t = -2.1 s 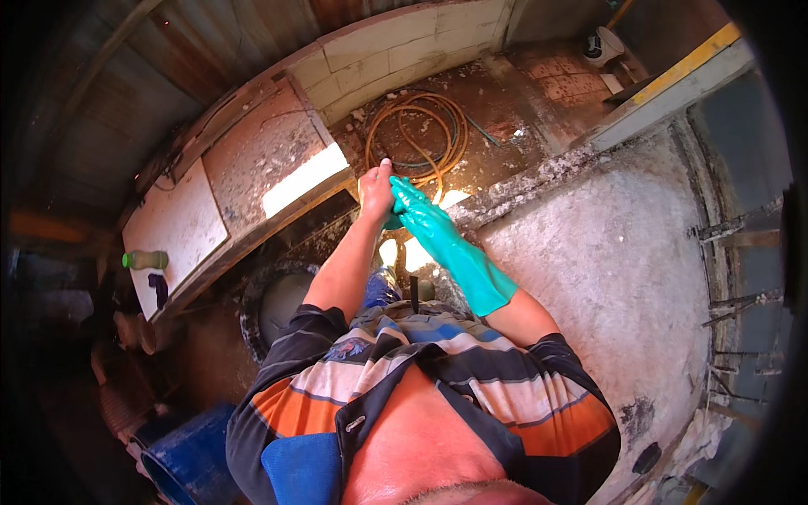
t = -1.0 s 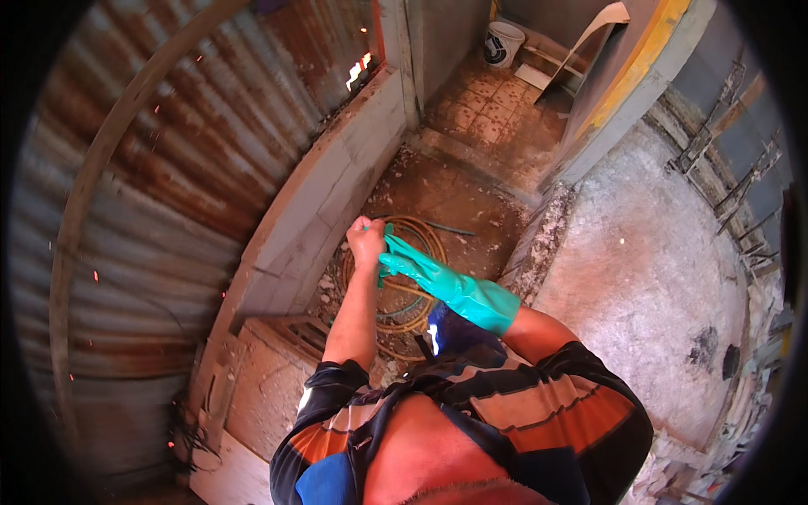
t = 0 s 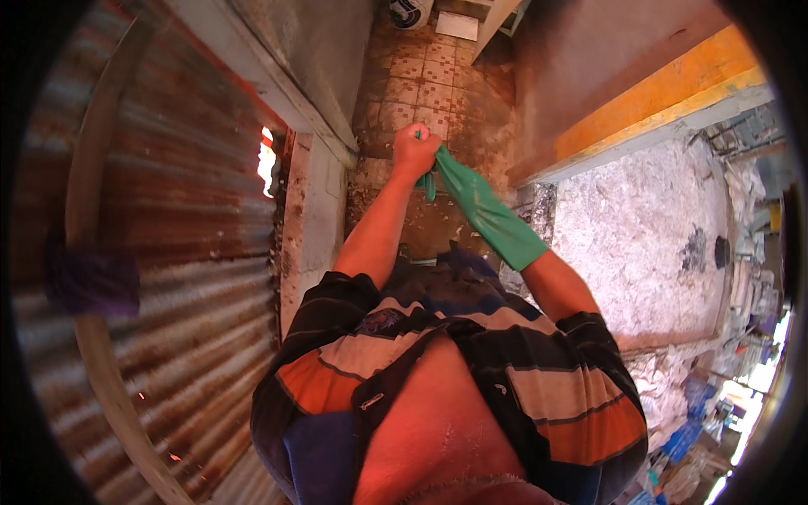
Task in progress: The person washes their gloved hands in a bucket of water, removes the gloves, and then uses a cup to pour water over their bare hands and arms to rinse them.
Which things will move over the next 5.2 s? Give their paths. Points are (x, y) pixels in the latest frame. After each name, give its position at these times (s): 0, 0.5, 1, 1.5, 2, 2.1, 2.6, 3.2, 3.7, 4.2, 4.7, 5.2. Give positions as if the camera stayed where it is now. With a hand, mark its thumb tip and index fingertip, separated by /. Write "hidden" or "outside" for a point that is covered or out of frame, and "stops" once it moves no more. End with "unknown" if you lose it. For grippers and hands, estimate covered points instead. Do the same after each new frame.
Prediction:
green rubber gloves: (432, 177) (422, 82) (377, 21) (365, 2) (379, 18) (384, 20) (396, 30) (394, 23) (374, 25) (408, 30) (400, 39) (397, 33)
red plastic water dipper: hidden outside outside outside outside outside (424, 7) (408, 2) outside outside (411, 5) outside
left hand: (435, 134)/(422, 143) (410, 41)/(411, 48) outside outside (367, 8)/(357, 18) (379, 12)/(370, 21) (393, 26)/(388, 28) (394, 19)/(390, 20) (397, 14)/(393, 14) (406, 19)/(398, 25) (399, 34)/(397, 34) (402, 26)/(398, 26)
right hand: (442, 163)/(434, 155) (431, 44)/(421, 41) (454, 28)/(447, 35) (492, 19)/(493, 24) outside (417, 0)/(417, 3) (423, 9)/(422, 10) (420, 7)/(423, 10) outside outside (420, 13)/(423, 14) outside

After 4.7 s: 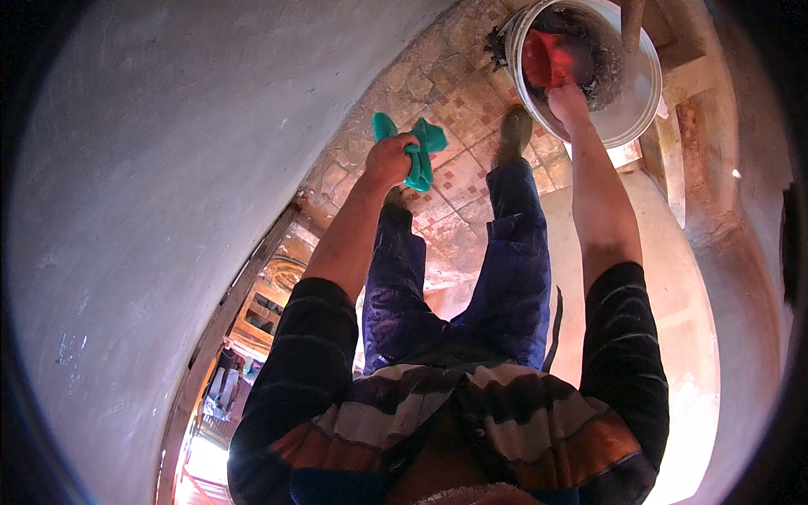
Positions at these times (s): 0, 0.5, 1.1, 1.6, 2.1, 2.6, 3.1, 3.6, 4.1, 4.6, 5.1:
green rubber gloves: (419, 149) (430, 126) (430, 142) (439, 128) (438, 69) (452, 65) (465, 89) (428, 101) (434, 105) (435, 130) (445, 142)
red plastic water dipper: (555, 59) (518, 122) (518, 137) (575, 50) (559, 50) (568, 55) (534, 102) (576, 70) (566, 58) (492, 85) (477, 113)
left hand: (413, 157)/(414, 150) (435, 148)/(433, 130) (416, 124)/(401, 125) (426, 140)/(425, 142) (419, 71)/(399, 66) (459, 73)/(449, 64) (464, 85)/(464, 76) (436, 90)/(437, 86) (442, 94)/(444, 92) (448, 96)/(448, 83) (435, 94)/(433, 91)
right hand: (552, 87)/(562, 87) (523, 200)/(533, 190) (514, 197)/(521, 191) (568, 85)/(575, 78) (577, 99)/(577, 92) (578, 93)/(582, 86) (536, 180)/(541, 168) (572, 132)/(578, 124) (576, 100)/(578, 102) (514, 161)/(517, 148) (492, 184)/(497, 176)

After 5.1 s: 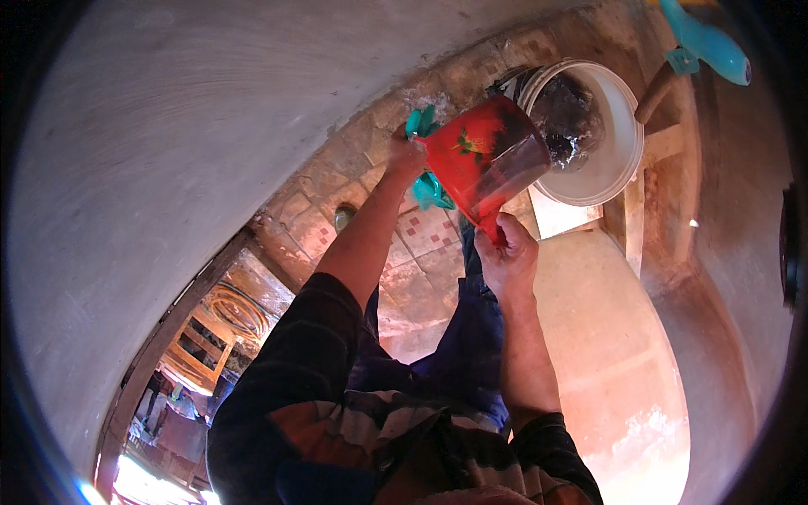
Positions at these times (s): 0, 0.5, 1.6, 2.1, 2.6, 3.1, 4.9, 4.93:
green rubber gloves: (427, 183) (394, 153) (407, 130) (447, 163) (273, 287) (204, 399) (86, 408) (86, 407)
red plastic water dipper: (486, 154) (574, 124) (536, 166) (522, 225) (620, 349) (326, 482) hidden hidden
left hand: (426, 132)/(423, 130) (375, 134)/(368, 133) (450, 187)/(460, 173) (463, 167)/(461, 156) (234, 289)/(203, 248) (182, 403)/(180, 398) unknown
right hand: (483, 229)/(490, 221) (557, 170)/(556, 166) (516, 255)/(523, 239) (514, 307)/(526, 295) (543, 395)/(560, 384) (382, 457)/(377, 457) outside outside

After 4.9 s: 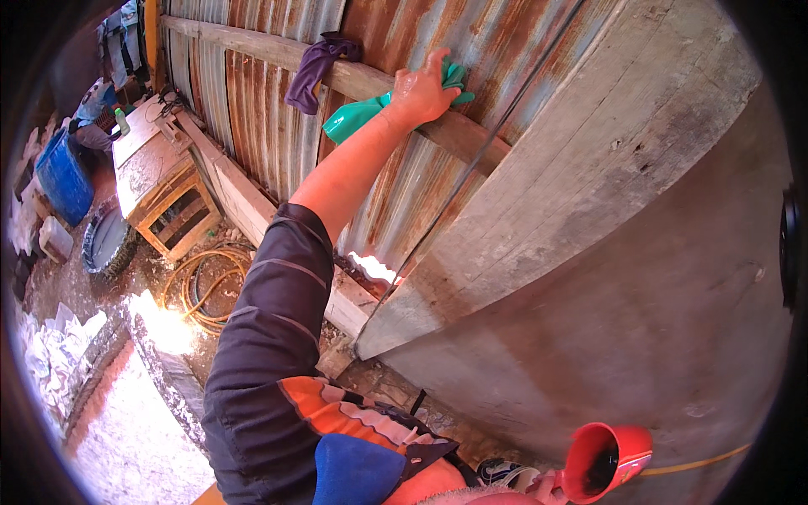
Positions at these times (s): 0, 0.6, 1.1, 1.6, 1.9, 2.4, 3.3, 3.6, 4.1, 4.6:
green rubber gloves: (376, 109) (340, 104) (368, 115) (351, 129) (344, 130) (344, 133) (309, 98) (303, 105) hidden hidden
red plastic water dipper: (606, 461) (604, 454) (609, 449) (615, 444) (610, 459) (607, 478) outside outside (518, 494) (499, 482)
left hand: (458, 95)/(445, 57) (415, 69)/(393, 44) (388, 62)/(385, 39) (386, 72)/(376, 67) (381, 60)/(378, 59) (395, 72)/(379, 63) (348, 48)/(349, 28) (286, 106)/(274, 96) (403, 407)/(398, 400) (472, 469)/(469, 467)
right hand: (562, 472)/(560, 474) (553, 468)/(555, 469) (559, 462)/(563, 461) (564, 461)/(569, 458) (560, 468)/(566, 465) (557, 489)/(553, 493) outside outside (507, 500)/(507, 499) (493, 491)/(489, 491)

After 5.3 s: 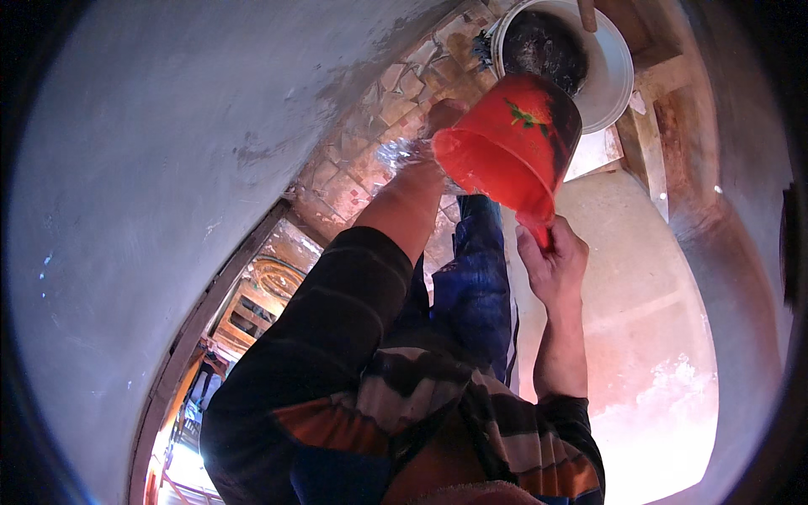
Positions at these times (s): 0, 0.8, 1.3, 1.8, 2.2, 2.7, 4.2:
red plastic water dipper: (510, 141) (484, 130) (453, 163) (425, 204) (408, 201) (559, 93) (575, 42)
left hand: (468, 104)/(473, 102) (430, 113)/(448, 107) (377, 168)/(405, 106) (418, 283)/(318, 153) (408, 260)/(338, 182) (487, 94)/(457, 65) (485, 40)/(501, 43)
right hand: (526, 231)/(534, 220) (503, 212)/(508, 199) (501, 203)/(491, 210) (426, 110)/(429, 105) (393, 118)/(396, 116) (550, 145)/(541, 147) (470, 46)/(471, 38)

